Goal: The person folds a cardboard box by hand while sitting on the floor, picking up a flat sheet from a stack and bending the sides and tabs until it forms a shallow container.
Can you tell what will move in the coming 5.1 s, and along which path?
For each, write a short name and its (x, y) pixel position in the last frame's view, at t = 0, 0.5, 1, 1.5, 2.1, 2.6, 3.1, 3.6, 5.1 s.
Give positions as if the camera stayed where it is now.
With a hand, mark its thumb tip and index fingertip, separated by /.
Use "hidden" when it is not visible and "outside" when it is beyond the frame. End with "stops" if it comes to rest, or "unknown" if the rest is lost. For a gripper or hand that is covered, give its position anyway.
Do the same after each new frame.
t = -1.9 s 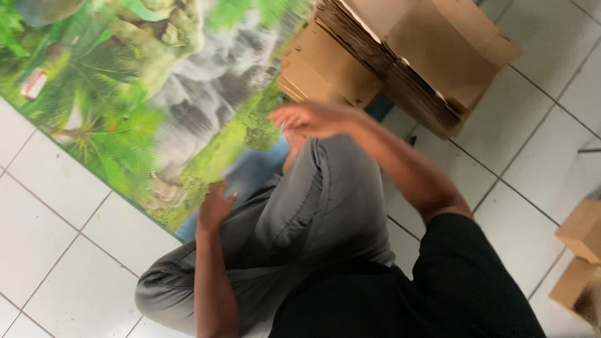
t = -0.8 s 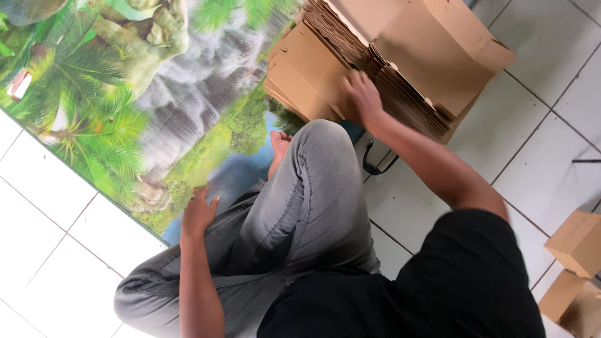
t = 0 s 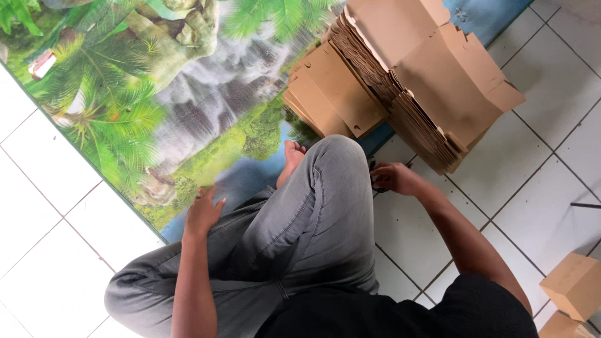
brown die-cut cardboard box sheet with scalloped edge: (430, 64) (430, 64) (431, 60) (439, 51) (450, 63) (450, 59) (183, 60) (113, 153) (126, 163)
left hand: (226, 201)/(216, 189) (226, 201)/(215, 189) (225, 201)/(215, 188) (224, 201)/(215, 188) (339, 154)/(341, 142) (329, 172)/(325, 148) (194, 204)/(193, 183) (173, 184)/(162, 174) (203, 207)/(191, 176)
right hand: (373, 185)/(366, 176) (404, 104)/(412, 88) (415, 93)/(421, 88) (435, 92)/(438, 84) (426, 104)/(432, 93) (444, 99)/(439, 75) (247, 108)/(228, 83) (199, 196)/(200, 180) (241, 183)/(222, 161)

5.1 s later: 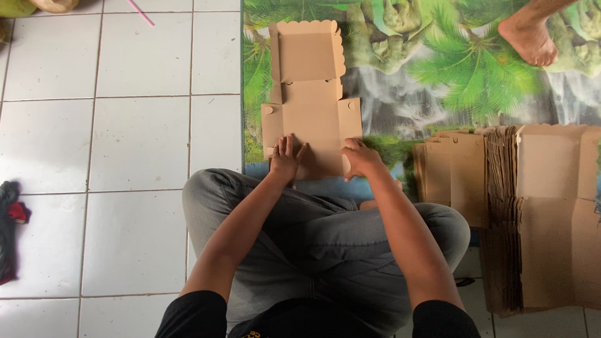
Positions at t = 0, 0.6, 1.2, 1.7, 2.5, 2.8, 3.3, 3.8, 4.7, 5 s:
left hand: (290, 172)/(305, 144) (304, 166)/(295, 148) (282, 144)/(275, 142) (292, 181)/(309, 150) (292, 166)/(305, 145) (297, 153)/(301, 136) (304, 157)/(307, 145) (293, 183)/(293, 154) (288, 170)/(291, 145) (288, 171)/(292, 149)
right hand: (344, 181)/(343, 154) (343, 173)/(349, 166) (348, 148)/(354, 149) (322, 159)/(329, 146) (330, 172)/(335, 154) (292, 180)/(284, 161) (335, 176)/(337, 151) (297, 182)/(300, 152) (300, 175)/(294, 151) (329, 158)/(335, 141)

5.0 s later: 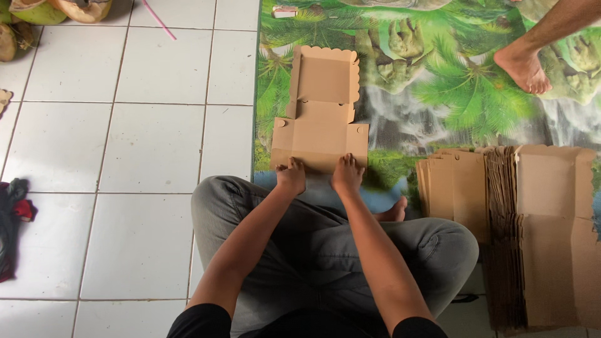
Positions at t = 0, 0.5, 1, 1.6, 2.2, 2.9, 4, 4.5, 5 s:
brown die-cut cardboard box sheet with scalloped edge: (322, 114) (321, 114) (320, 114) (320, 137) (320, 138) (323, 149) (319, 148) (318, 140) (318, 139)
left hand: (296, 183)/(300, 163) (309, 182)/(315, 158) (310, 177)/(314, 155) (317, 172)/(313, 158) (283, 118)/(279, 113) (290, 130)/(286, 121) (306, 141)/(297, 123) (306, 133)/(299, 123) (305, 145)/(295, 126)
right hand: (336, 172)/(342, 156) (347, 104)/(365, 99) (348, 101)/(347, 95) (350, 122)/(351, 112) (364, 125)/(358, 119) (363, 129)/(359, 125) (317, 149)/(332, 132) (317, 141)/(328, 127) (331, 128)/(348, 117)

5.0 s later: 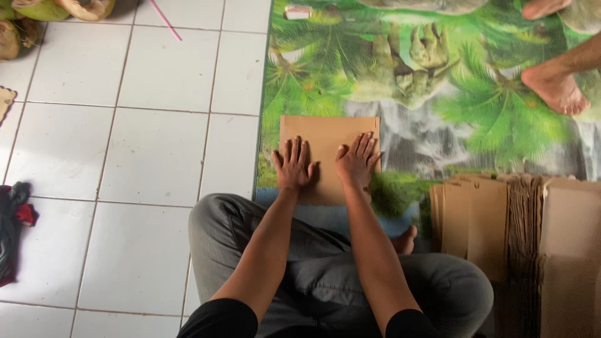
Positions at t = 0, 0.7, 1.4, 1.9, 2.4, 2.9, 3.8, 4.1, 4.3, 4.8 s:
brown die-cut cardboard box sheet with scalloped edge: (328, 157) (328, 157) (328, 156) (328, 155) (326, 155) (327, 155) (327, 152) (325, 154) (327, 157) (329, 180)
left hand: (314, 162)/(304, 142) (313, 162)/(302, 141) (311, 163)/(301, 140) (312, 162)/(302, 140) (311, 160)/(301, 139) (312, 168)/(300, 145) (305, 168)/(301, 145) (311, 160)/(300, 138) (313, 164)/(303, 140) (283, 183)/(303, 164)
right hand: (343, 146)/(361, 134) (329, 131)/(341, 118) (302, 131)/(312, 117) (328, 128)/(348, 115) (318, 127)/(325, 114) (282, 133)/(298, 113) (271, 124)/(287, 113) (333, 137)/(343, 124) (341, 165)/(355, 147) (370, 211)/(348, 179)

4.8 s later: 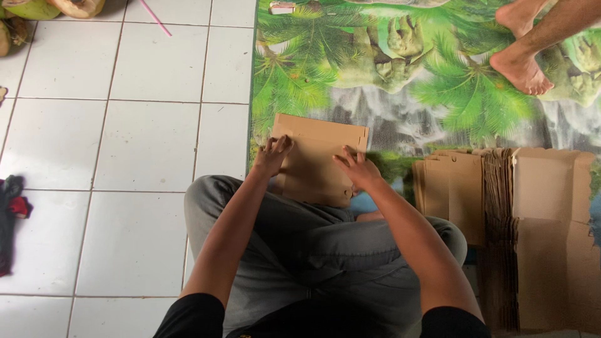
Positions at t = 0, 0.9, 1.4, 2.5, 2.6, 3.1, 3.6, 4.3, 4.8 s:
brown die-cut cardboard box sheet with scalloped edge: (317, 159) (319, 155) (321, 144) (317, 126) (317, 127) (319, 122) (317, 116) stops
left hand: (274, 165)/(292, 146) (280, 161)/(294, 145) (283, 140)/(291, 137) (291, 133)/(278, 110) (289, 134)/(286, 111) (309, 144)/(297, 125) (294, 145)/(290, 122) (304, 149)/(284, 125) (291, 149)/(285, 125)
right hand: (356, 186)/(335, 155) (364, 186)/(345, 151) (363, 179)/(350, 143) (347, 130)/(363, 114) (347, 130)/(347, 116) (319, 138)/(338, 123) (291, 130)/(308, 116) (322, 130)/(337, 122) (281, 136)/(294, 123)

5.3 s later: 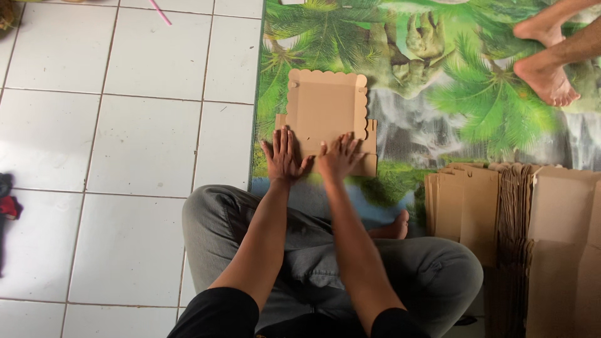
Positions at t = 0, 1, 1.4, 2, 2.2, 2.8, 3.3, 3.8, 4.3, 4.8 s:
brown die-cut cardboard box sheet with scalloped edge: (327, 124) (325, 124) (327, 124) (327, 123) (326, 123) (326, 122) (326, 122) (331, 135) (330, 132) (283, 142)
left hand: (310, 157)/(290, 132) (309, 158)/(289, 131) (303, 163)/(289, 131) (297, 152)/(291, 129) (298, 155)/(291, 130) (309, 156)/(290, 130) (312, 157)/(291, 130) (308, 168)/(292, 163) (287, 142)/(285, 136) (272, 143)/(242, 124)
right hand: (322, 139)/(341, 134) (318, 141)/(334, 130) (305, 143)/(310, 130) (291, 144)/(303, 131) (290, 144)/(298, 131) (319, 143)/(337, 128) (347, 141)/(361, 132) (355, 181)/(374, 169) (343, 183)/(350, 165) (343, 183)/(352, 167)

